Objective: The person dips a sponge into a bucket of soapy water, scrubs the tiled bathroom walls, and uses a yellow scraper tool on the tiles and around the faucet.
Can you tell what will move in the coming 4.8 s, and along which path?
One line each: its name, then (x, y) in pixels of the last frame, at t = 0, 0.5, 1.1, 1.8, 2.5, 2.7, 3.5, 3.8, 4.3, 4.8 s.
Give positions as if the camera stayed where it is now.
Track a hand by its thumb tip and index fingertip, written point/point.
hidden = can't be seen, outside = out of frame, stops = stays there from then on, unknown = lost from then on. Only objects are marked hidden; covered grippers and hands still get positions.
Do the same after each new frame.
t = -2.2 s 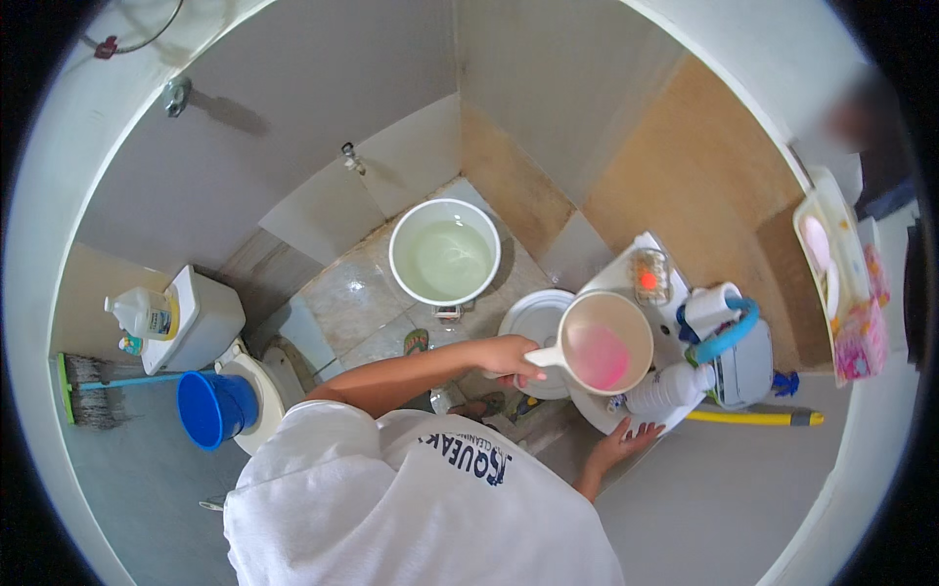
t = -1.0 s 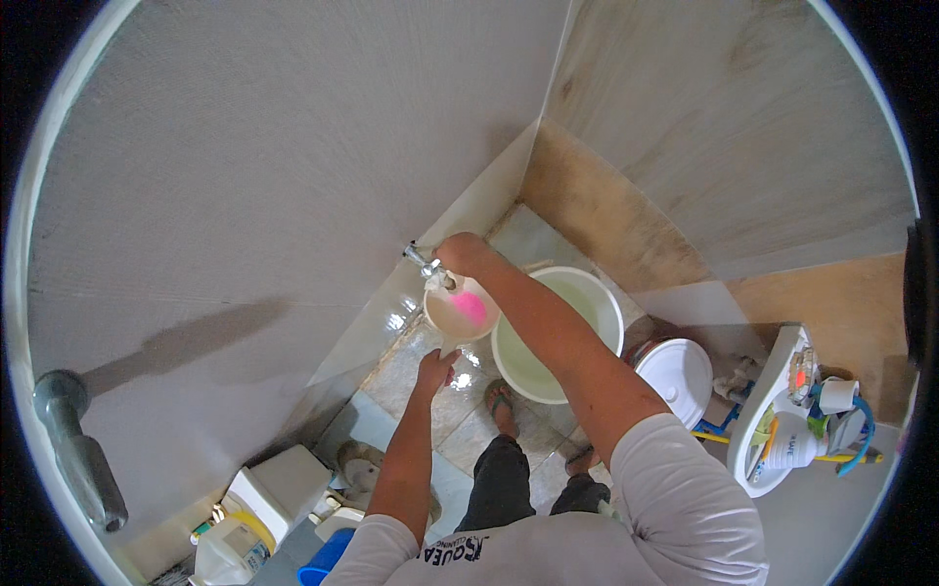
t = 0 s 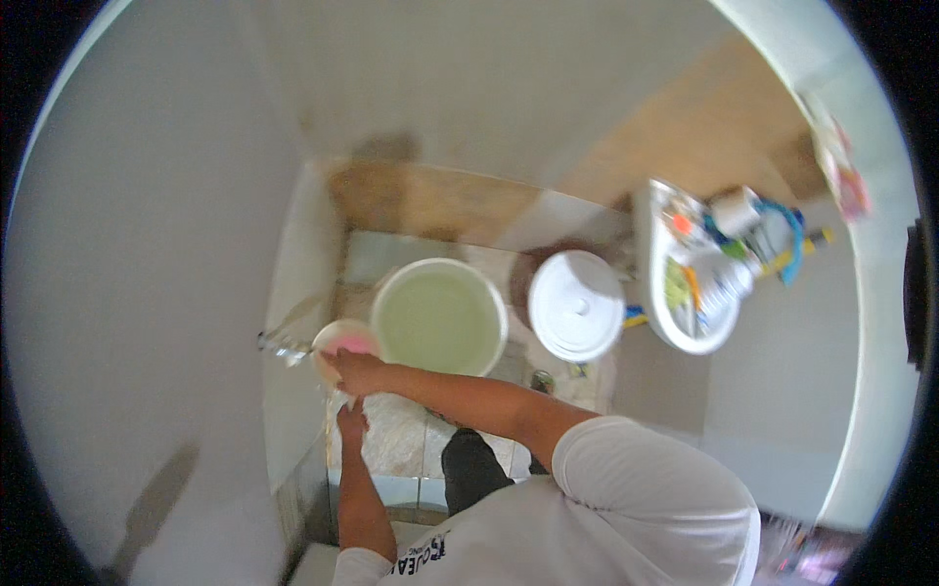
cream plastic water dipper: (345, 353) (437, 367) (536, 328) (600, 397) (599, 420) (593, 416) (605, 418) (606, 416) (607, 420) (604, 426)
black bag with strap: hidden hidden (617, 527) (617, 527) (590, 530) (587, 531) (590, 533) (593, 540) (585, 549) (586, 555)
left hand: (360, 396)/(359, 406) (440, 420)/(439, 432) (494, 352)/(475, 365) (574, 408)/(551, 413) (574, 434)/(553, 440) (568, 430)/(548, 438) (583, 427)/(563, 431) stops
right hand: (342, 386)/(329, 354) (688, 312)/(694, 297) (633, 464)/(633, 459) (576, 535)/(582, 536) (571, 529)/(579, 529) (559, 534)/(559, 533) (564, 537)/(556, 541) (553, 545)/(548, 547) (553, 568)/(554, 568) (549, 559)/(543, 560)

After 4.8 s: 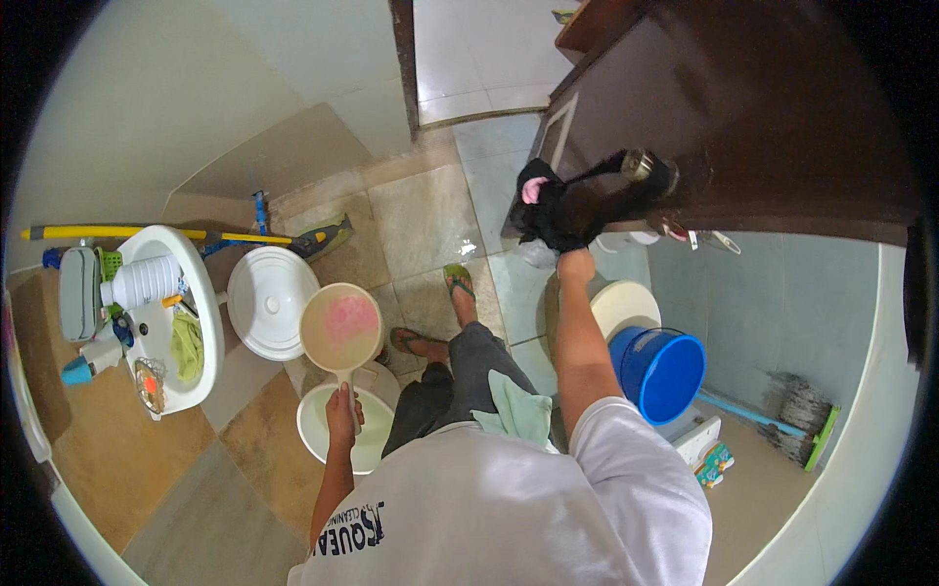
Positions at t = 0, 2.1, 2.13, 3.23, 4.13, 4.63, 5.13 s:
cream plastic water dipper: (340, 328) (355, 318) (355, 318) (351, 331) (314, 467) (383, 542) (477, 555)
dark green scouring sponge: hidden hidden hidden (426, 296) (337, 428) (357, 563) outside
black bag with strap: (555, 212) (562, 231) (562, 232) (509, 221) hidden hidden hidden
left hand: (343, 383)/(354, 395) (360, 376)/(370, 390) (360, 375)/(371, 389) (388, 381)/(396, 390) (354, 465)/(370, 459) (397, 518)/(405, 508) (494, 537)/(499, 526)
right hand: (567, 251)/(570, 254) (592, 262)/(589, 256) (592, 262)/(589, 256) (437, 295)/(418, 286) (331, 429)/(333, 428) (347, 569)/(353, 565) outside

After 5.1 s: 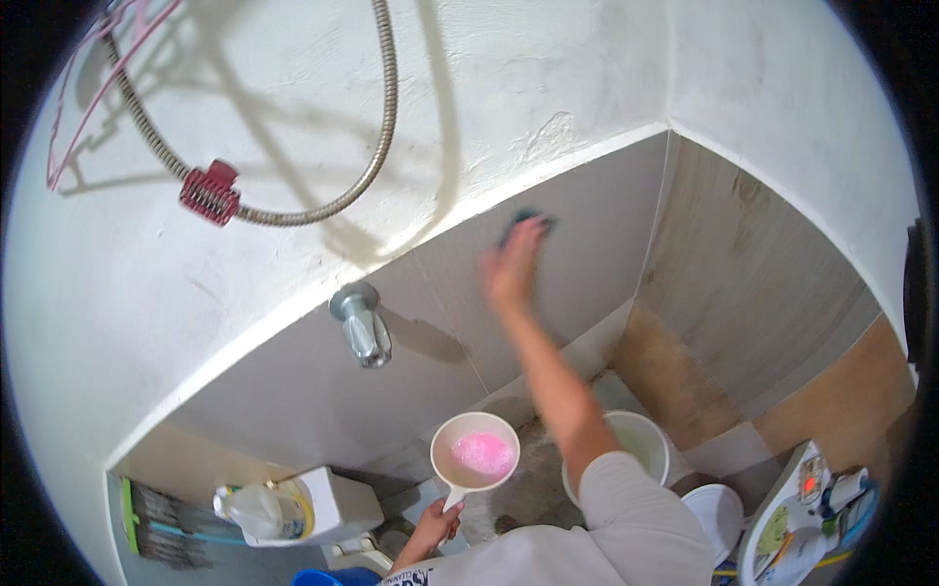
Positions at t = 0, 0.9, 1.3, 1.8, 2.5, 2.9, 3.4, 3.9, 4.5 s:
cream plastic water dipper: (475, 451) (481, 425) (484, 421) (481, 432) (492, 422) (473, 443) (435, 465) (405, 475) (395, 482)
dark green scouring sponge: (527, 227) (622, 156) (558, 238) (625, 222) (511, 247) (548, 195) (434, 305) (362, 354) (374, 324)
left hand: (468, 501)/(464, 507) (480, 477)/(478, 484) (486, 470)/(483, 478) (481, 481)/(478, 490) (494, 471)/(492, 480) (478, 492)/(477, 497) (442, 508)/(444, 513) (407, 518)/(410, 523) (397, 526)/(403, 531)
right hand: (499, 252)/(538, 224) (587, 183)/(621, 159) (530, 272)/(562, 234) (595, 239)/(622, 230) (497, 271)/(528, 230) (511, 226)/(547, 197) (422, 332)/(442, 295) (370, 378)/(380, 335) (348, 374)/(340, 340)

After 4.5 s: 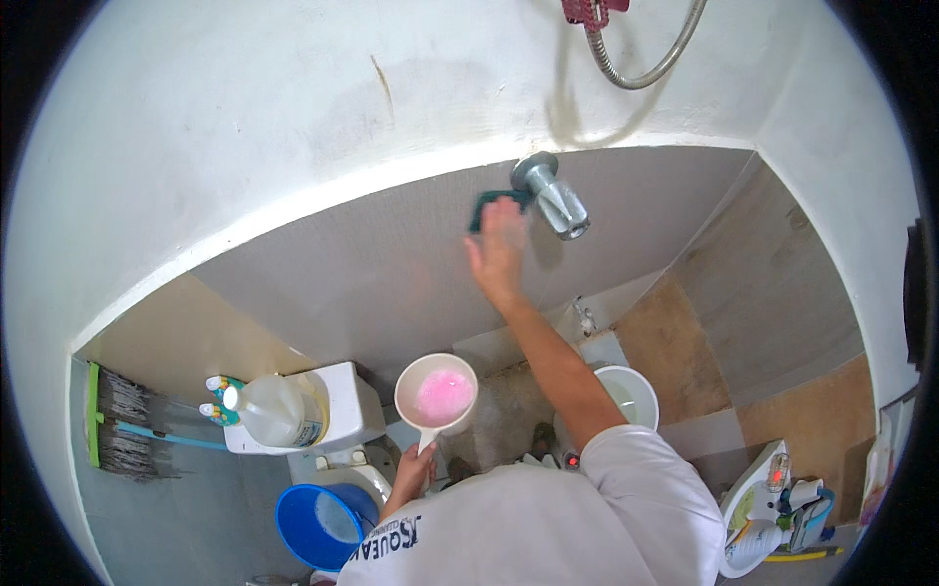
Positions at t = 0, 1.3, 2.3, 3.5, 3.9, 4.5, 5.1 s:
cream plastic water dipper: (436, 393) (511, 384) (418, 421) (482, 358) (553, 350) (517, 370) (522, 378)
dark green scouring sponge: (497, 209) (583, 225) (481, 183) (514, 299) (557, 368) (561, 184) (574, 194)
left hand: (433, 443)/(434, 450) (510, 434)/(505, 438) (410, 472)/(410, 476) (474, 405)/(467, 414) (530, 396)/(521, 393) (497, 413)/(488, 423) (495, 422)/(487, 429)
right hand: (442, 258)/(455, 216) (577, 248)/(582, 230) (416, 212)/(469, 174) (530, 305)/(526, 298) (565, 365)/(559, 363) (581, 222)/(573, 193) (584, 227)/(577, 200)

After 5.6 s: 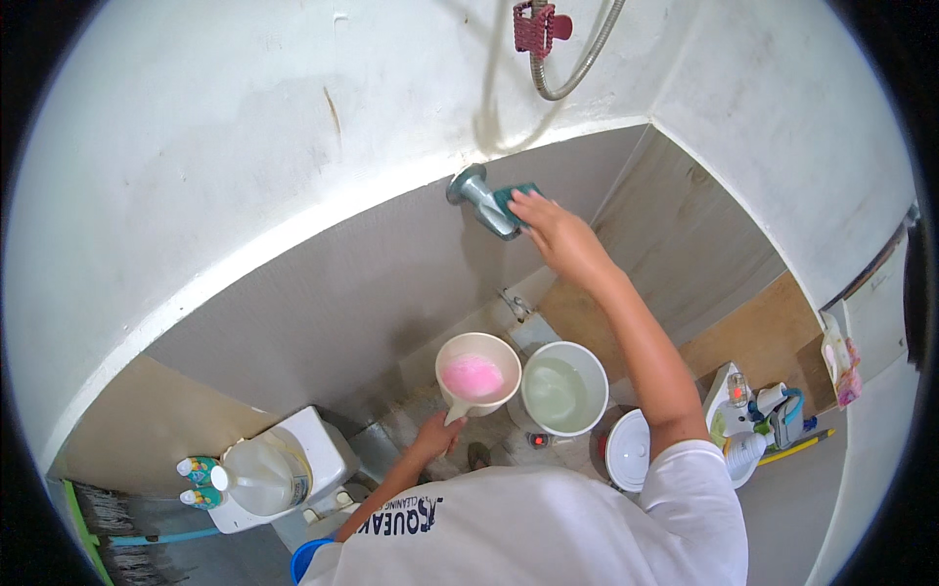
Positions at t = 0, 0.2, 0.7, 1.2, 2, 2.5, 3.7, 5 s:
cream plastic water dipper: (477, 372) (470, 373) (461, 379) (457, 370) (458, 372) (470, 368) (483, 356) (482, 367)
dark green scouring sponge: (516, 202) (505, 191) (506, 195) (514, 225) (504, 201) (502, 219) (499, 311) (490, 294)
left hand: (463, 422)/(456, 429) (459, 420)/(453, 429) (450, 425)/(443, 435) (450, 420)/(443, 427) (457, 422)/(454, 431) (469, 418)/(463, 426) (475, 403)/(467, 410) (470, 412)/(465, 419)
right hand: (526, 227)/(512, 206) (519, 213)/(506, 193) (528, 215)/(510, 205) (526, 225)/(511, 209) (513, 225)/(504, 205) (511, 240)/(501, 215) (511, 313)/(508, 315) (500, 306)/(493, 295)

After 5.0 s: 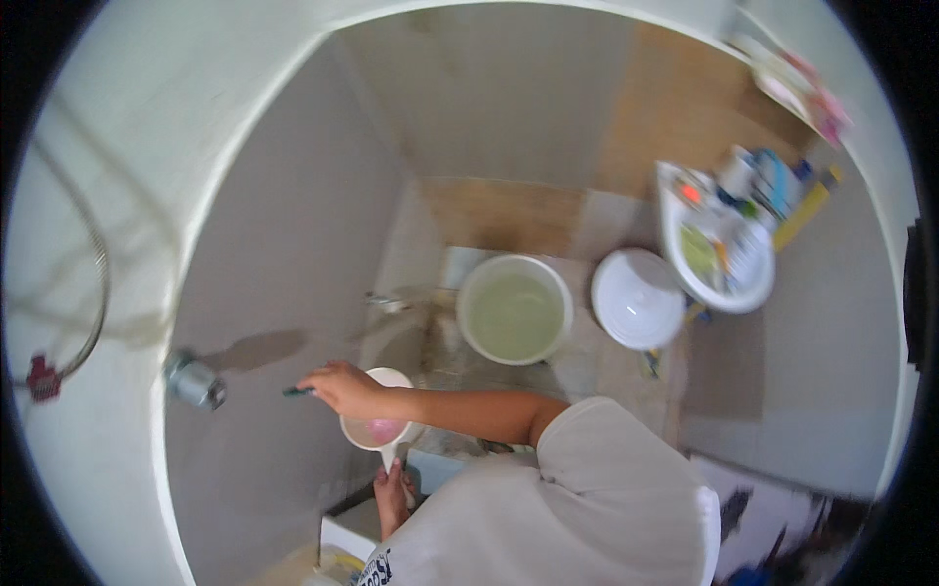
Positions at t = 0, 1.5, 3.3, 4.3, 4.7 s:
cream plastic water dipper: (380, 412) (529, 326) (516, 255) (499, 269) (505, 277)
dark green scouring sponge: (299, 390) (537, 333) (522, 256) (506, 271) (508, 276)
yellow scraper: (722, 258) (720, 247) (586, 164) (601, 165) (588, 161)
left hand: (398, 458)/(402, 464) (537, 375)/(541, 386) (527, 300)/(526, 307) (517, 314)/(516, 322) (519, 320)/(517, 328)
right hand: (315, 390)/(304, 384) (731, 267)/(733, 257) (594, 177)/(596, 169) (595, 173)/(597, 167) (593, 170)/(594, 161)

